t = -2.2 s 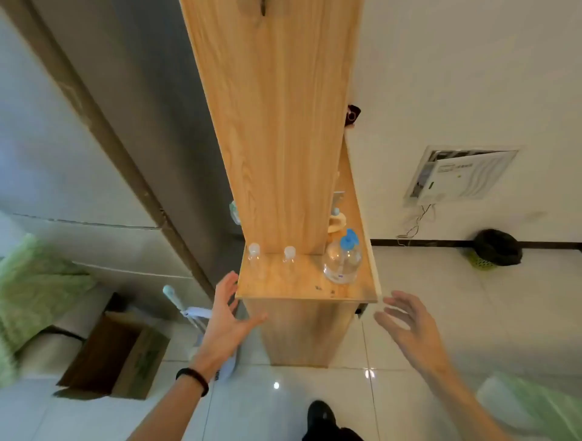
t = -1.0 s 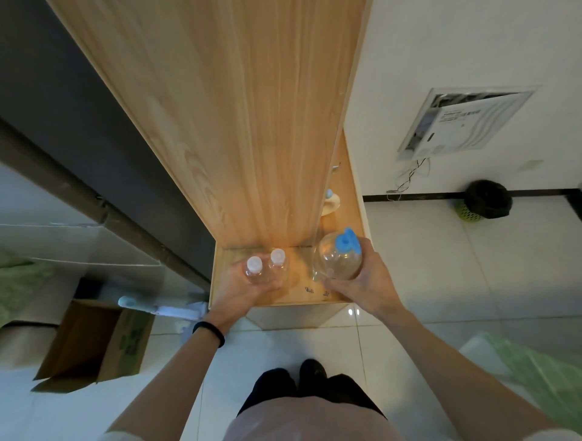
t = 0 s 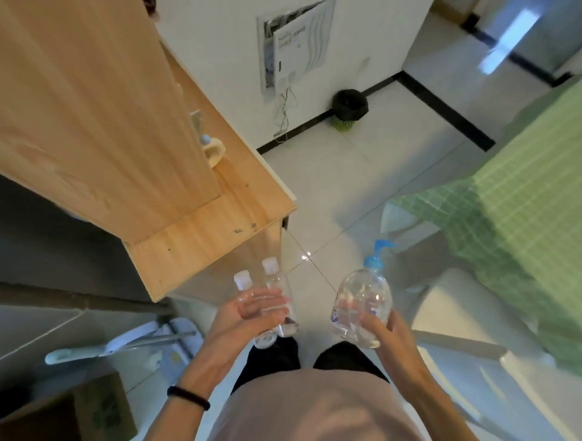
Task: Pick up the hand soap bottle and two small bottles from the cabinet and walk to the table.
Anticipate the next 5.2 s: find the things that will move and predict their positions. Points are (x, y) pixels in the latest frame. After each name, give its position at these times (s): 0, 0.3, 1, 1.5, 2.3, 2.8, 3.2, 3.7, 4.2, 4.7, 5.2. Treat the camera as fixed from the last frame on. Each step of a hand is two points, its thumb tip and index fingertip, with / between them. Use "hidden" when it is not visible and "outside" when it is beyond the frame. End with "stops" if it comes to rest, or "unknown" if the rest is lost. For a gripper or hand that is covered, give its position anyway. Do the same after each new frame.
clear soap bottle with blue pump: (363, 304) (447, 391) outside outside outside outside outside outside outside outside outside
small clear bottle: (256, 315) (321, 359) outside outside outside outside outside outside outside outside outside
small clear bottle: (280, 302) (349, 352) outside outside outside outside outside outside outside outside outside
small translucent white cap: (243, 280) (320, 320) outside outside outside outside outside outside outside outside outside
small translucent white cap: (271, 266) (354, 314) outside outside outside outside outside outside outside outside outside
left hand: (284, 316)/(280, 292) (347, 368)/(341, 334) outside outside outside outside outside outside outside outside outside
right hand: (354, 313)/(350, 295) (435, 396)/(415, 368) outside outside outside outside outside outside outside outside outside

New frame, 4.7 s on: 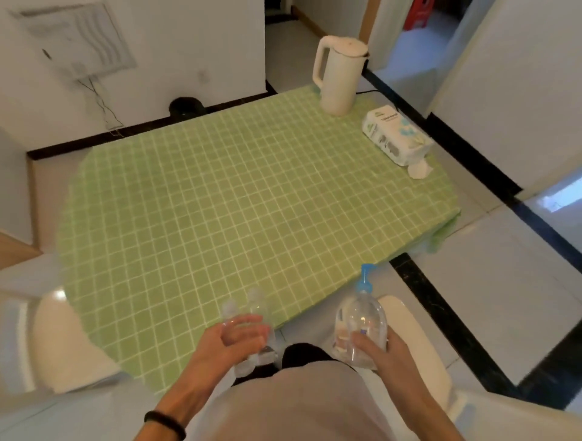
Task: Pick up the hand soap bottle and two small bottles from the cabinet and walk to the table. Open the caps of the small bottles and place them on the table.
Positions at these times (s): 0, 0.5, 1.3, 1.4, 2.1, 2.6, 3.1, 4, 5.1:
clear soap bottle with blue pump: (361, 327) (331, 272) (353, 184) (354, 181) (349, 174) stops
small clear bottle: (237, 343) (232, 314) (309, 219) (309, 214) (314, 203) (313, 203) (329, 215) (340, 221) (305, 216)
small clear bottle: (261, 329) (250, 298) (320, 207) (320, 203) (327, 196) stops
small translucent white cap: (229, 308) (220, 287) (302, 211) (303, 208) (310, 199) (309, 190) (332, 202) (353, 206) (378, 184)
small translucent white cap: (256, 295) (234, 267) (316, 190) (318, 188) (329, 188) stops
left hand: (266, 350)/(262, 325) (257, 312)/(250, 294) (328, 220)/(319, 211) (328, 214)/(316, 205) (330, 206)/(321, 194) (325, 215)/(312, 196) (337, 222)/(328, 212) (352, 227)/(340, 213) (311, 223)/(303, 213)
right hand: (344, 338)/(350, 324) (319, 284)/(324, 273) (349, 195)/(352, 188) (349, 198)/(354, 180) (344, 188)/(348, 163) (366, 196)/(363, 164) (367, 205)/(365, 201) (355, 207)/(349, 193) (374, 188)/(374, 179)

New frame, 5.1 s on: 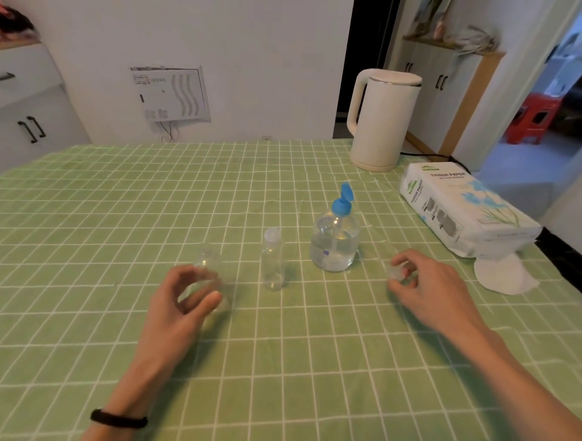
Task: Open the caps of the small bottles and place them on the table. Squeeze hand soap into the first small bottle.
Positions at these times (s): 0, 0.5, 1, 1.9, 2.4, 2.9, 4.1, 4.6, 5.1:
clear soap bottle with blue pump: (336, 239) (336, 239) (336, 239) (336, 239) (336, 239) (336, 239) (335, 240) (333, 272) (333, 272)
small clear bottle: (212, 280) (195, 273) stops
small clear bottle: (273, 262) (273, 262) (273, 262) (271, 274) (270, 274) (271, 275) (268, 279) (267, 277) (281, 252)
small translucent white cap: (397, 272) (393, 281) hidden hidden hidden hidden (405, 285) stops
small translucent white cap: (273, 235) (273, 235) (273, 235) (279, 247) (280, 245) (293, 231) (391, 280) stops
left hand: (217, 299)/(210, 273) (207, 295)/(195, 262) (289, 281)/(257, 241) (282, 283)/(268, 257) (282, 284)/(269, 258) (282, 286)/(269, 257) (275, 290)/(264, 258) (275, 290)/(264, 261) (293, 268)/(282, 239)
right hand: (387, 279)/(390, 261) (379, 291)/(390, 265) (320, 249)/(321, 241) (284, 247)/(274, 222) (274, 249)/(265, 222) (285, 241)/(277, 227) (332, 242)/(329, 201) (302, 264)/(344, 239) (363, 154)/(331, 196)

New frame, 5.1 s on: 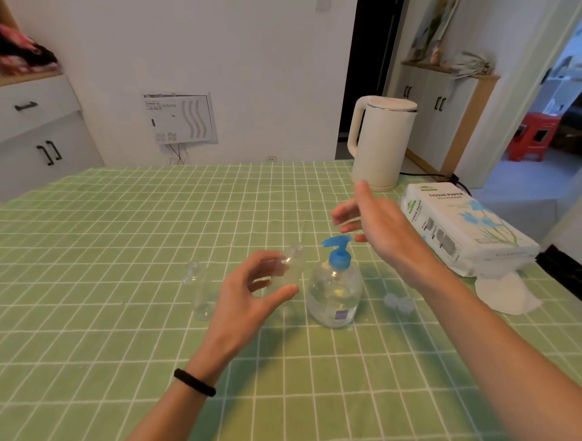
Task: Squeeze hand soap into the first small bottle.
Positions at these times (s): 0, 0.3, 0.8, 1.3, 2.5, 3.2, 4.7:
small clear bottle: (283, 272) (293, 269) (290, 266) (292, 265) (292, 267) (293, 266) (290, 262)
left hand: (294, 288)/(283, 259) (304, 284)/(295, 253) (302, 282)/(295, 248) (306, 279)/(300, 246) (305, 282)/(297, 250) (304, 279)/(297, 247) (304, 276)/(296, 245)
right hand: (359, 179)/(331, 218) (311, 189)/(301, 227) (323, 205)/(307, 234) (324, 214)/(309, 238) (324, 225)/(312, 242) (325, 224)/(320, 239) (328, 223)/(324, 230)

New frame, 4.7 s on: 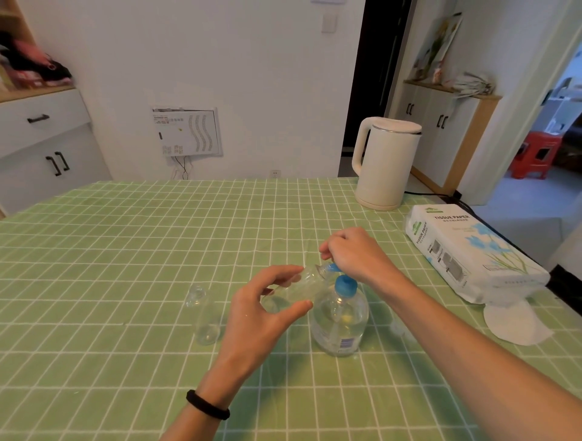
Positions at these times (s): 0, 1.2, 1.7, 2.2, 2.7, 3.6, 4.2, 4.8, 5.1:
right hand: (334, 246)/(329, 253) (333, 252)/(326, 258) (333, 244)/(329, 250) (336, 248)/(328, 257) (331, 243)/(329, 253) (333, 246)/(330, 255) (330, 239)/(332, 254) (332, 249)/(328, 259) (330, 249)/(329, 268)

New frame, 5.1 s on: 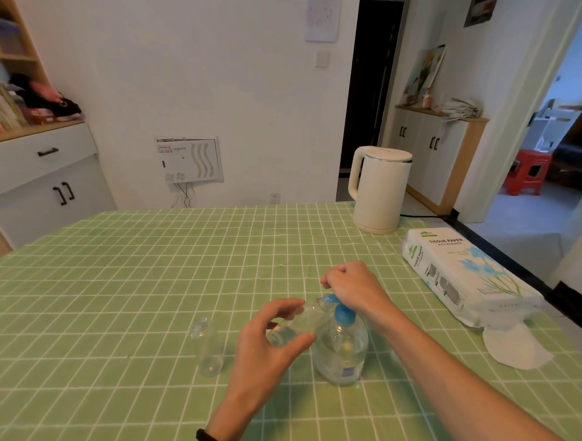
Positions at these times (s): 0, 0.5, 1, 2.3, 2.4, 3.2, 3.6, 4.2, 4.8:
right hand: (329, 277)/(328, 296) (338, 276)/(331, 283) (334, 271)/(338, 286) (336, 272)/(329, 279) (337, 277)/(330, 283) (334, 277)/(331, 284) (334, 279)/(332, 288) stops

